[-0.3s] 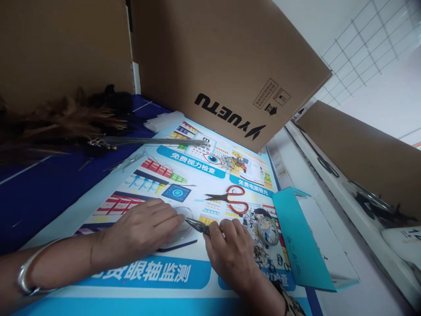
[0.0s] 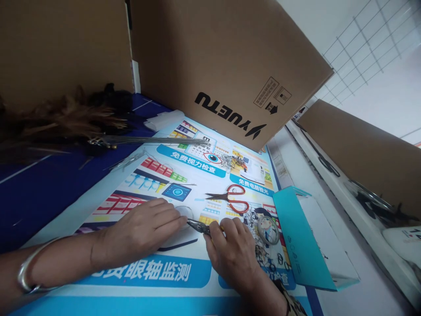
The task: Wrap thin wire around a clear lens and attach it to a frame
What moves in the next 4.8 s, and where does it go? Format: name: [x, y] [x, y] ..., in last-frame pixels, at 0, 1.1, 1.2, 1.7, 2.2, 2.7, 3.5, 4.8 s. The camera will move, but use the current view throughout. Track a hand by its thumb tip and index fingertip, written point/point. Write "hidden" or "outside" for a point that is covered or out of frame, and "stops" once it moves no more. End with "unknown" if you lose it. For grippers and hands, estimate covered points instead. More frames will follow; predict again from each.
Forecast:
left hand: [176, 224]/[189, 228] [179, 220]/[182, 224] [180, 221]/[182, 225] [179, 223]/[178, 230] [179, 223]/[174, 234] [179, 222]/[178, 228] [176, 215]/[174, 223] [189, 214]/[175, 227]

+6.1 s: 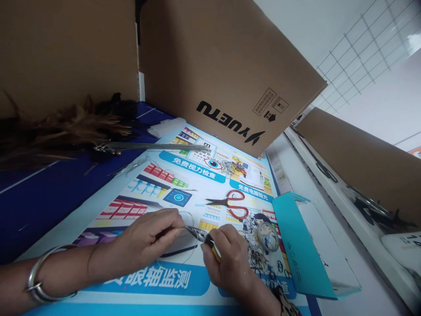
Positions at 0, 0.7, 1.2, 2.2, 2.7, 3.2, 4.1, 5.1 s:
left hand: [179, 223]/[176, 237] [172, 229]/[180, 231] [181, 218]/[181, 228] [189, 230]/[177, 241] [185, 225]/[177, 238] [178, 225]/[176, 238] [169, 230]/[176, 233] [184, 226]/[175, 239]
right hand: [207, 242]/[207, 241] [203, 247]/[206, 253] [206, 240]/[207, 235] [205, 242]/[206, 241] [204, 241]/[203, 241] [197, 246]/[197, 250] [201, 250]/[202, 248] [201, 249]/[201, 243]

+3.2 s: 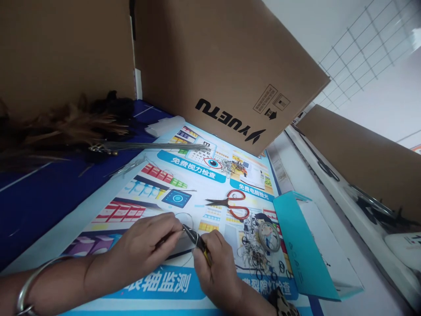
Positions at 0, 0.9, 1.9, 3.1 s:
left hand: [177, 228]/[175, 241] [168, 234]/[175, 237] [183, 229]/[174, 242] [187, 235]/[175, 251]

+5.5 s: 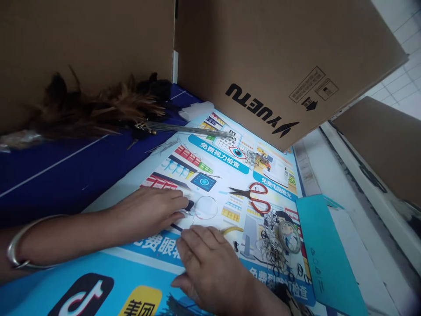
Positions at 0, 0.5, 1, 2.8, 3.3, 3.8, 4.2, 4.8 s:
right hand: [170, 281]/[178, 242] [161, 278]/[171, 241] [163, 281]/[171, 241] [178, 270]/[183, 248] [174, 246]/[186, 253] [182, 241]/[188, 244] [180, 241]/[192, 221] [182, 242]/[192, 224]

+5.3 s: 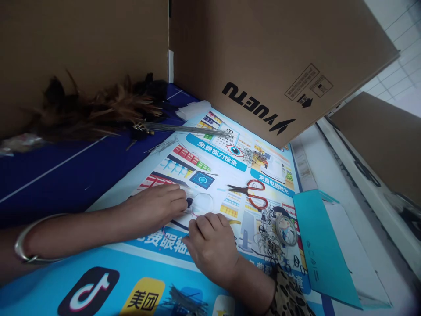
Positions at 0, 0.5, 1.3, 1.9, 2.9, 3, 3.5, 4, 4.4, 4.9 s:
yellow-handled pliers: [233, 222] [233, 222] [214, 235] [221, 233] [217, 237] [217, 236] [218, 236] [218, 240] [240, 225] [233, 224]
thin wire loop: [195, 206] [195, 206] [195, 206] [195, 207] [195, 205] [195, 205] [195, 209] [196, 212] [208, 215] [204, 212]
left hand: [181, 208]/[180, 215] [174, 206]/[180, 211] [182, 204]/[179, 211] [188, 204]/[183, 209] [186, 208]/[189, 214] [186, 208]/[188, 214] [187, 214]/[189, 215] [189, 215]/[192, 219] [208, 207]/[203, 215] [211, 209]/[209, 213]
right hand: [180, 237]/[188, 224] [182, 243]/[190, 226] [217, 237]/[215, 223] [224, 229]/[223, 221] [213, 234]/[218, 222] [213, 234]/[218, 223] [218, 231]/[219, 221] [218, 232]/[218, 223] [233, 224]/[230, 223] [222, 230]/[226, 223]

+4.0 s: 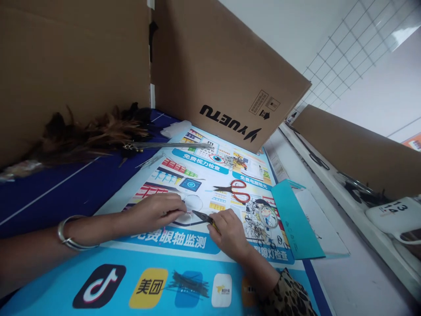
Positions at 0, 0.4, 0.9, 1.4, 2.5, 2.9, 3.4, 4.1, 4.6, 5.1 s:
yellow-handled pliers: [209, 219] [221, 207] [215, 211] [216, 214] [215, 215] [220, 211] [221, 211] [213, 215] stops
thin wire loop: [188, 208] [198, 207] [195, 207] [195, 209] [194, 214] [194, 210] stops
left hand: [182, 211]/[185, 215] [198, 199]/[194, 208] [200, 202]/[199, 209] [201, 205]/[196, 215] [200, 205]/[188, 218] [200, 201]/[193, 210] [200, 200]/[195, 208] [193, 197]/[198, 201] [193, 199]/[196, 206] [194, 200]/[195, 209]
right hand: [210, 224]/[209, 217] [221, 213]/[218, 213] [212, 220]/[214, 214] [212, 221]/[214, 217] [212, 220]/[212, 215] [217, 217]/[217, 210] [219, 217]/[218, 214] [208, 222]/[207, 222] [209, 220]/[207, 230] [208, 220]/[205, 227]

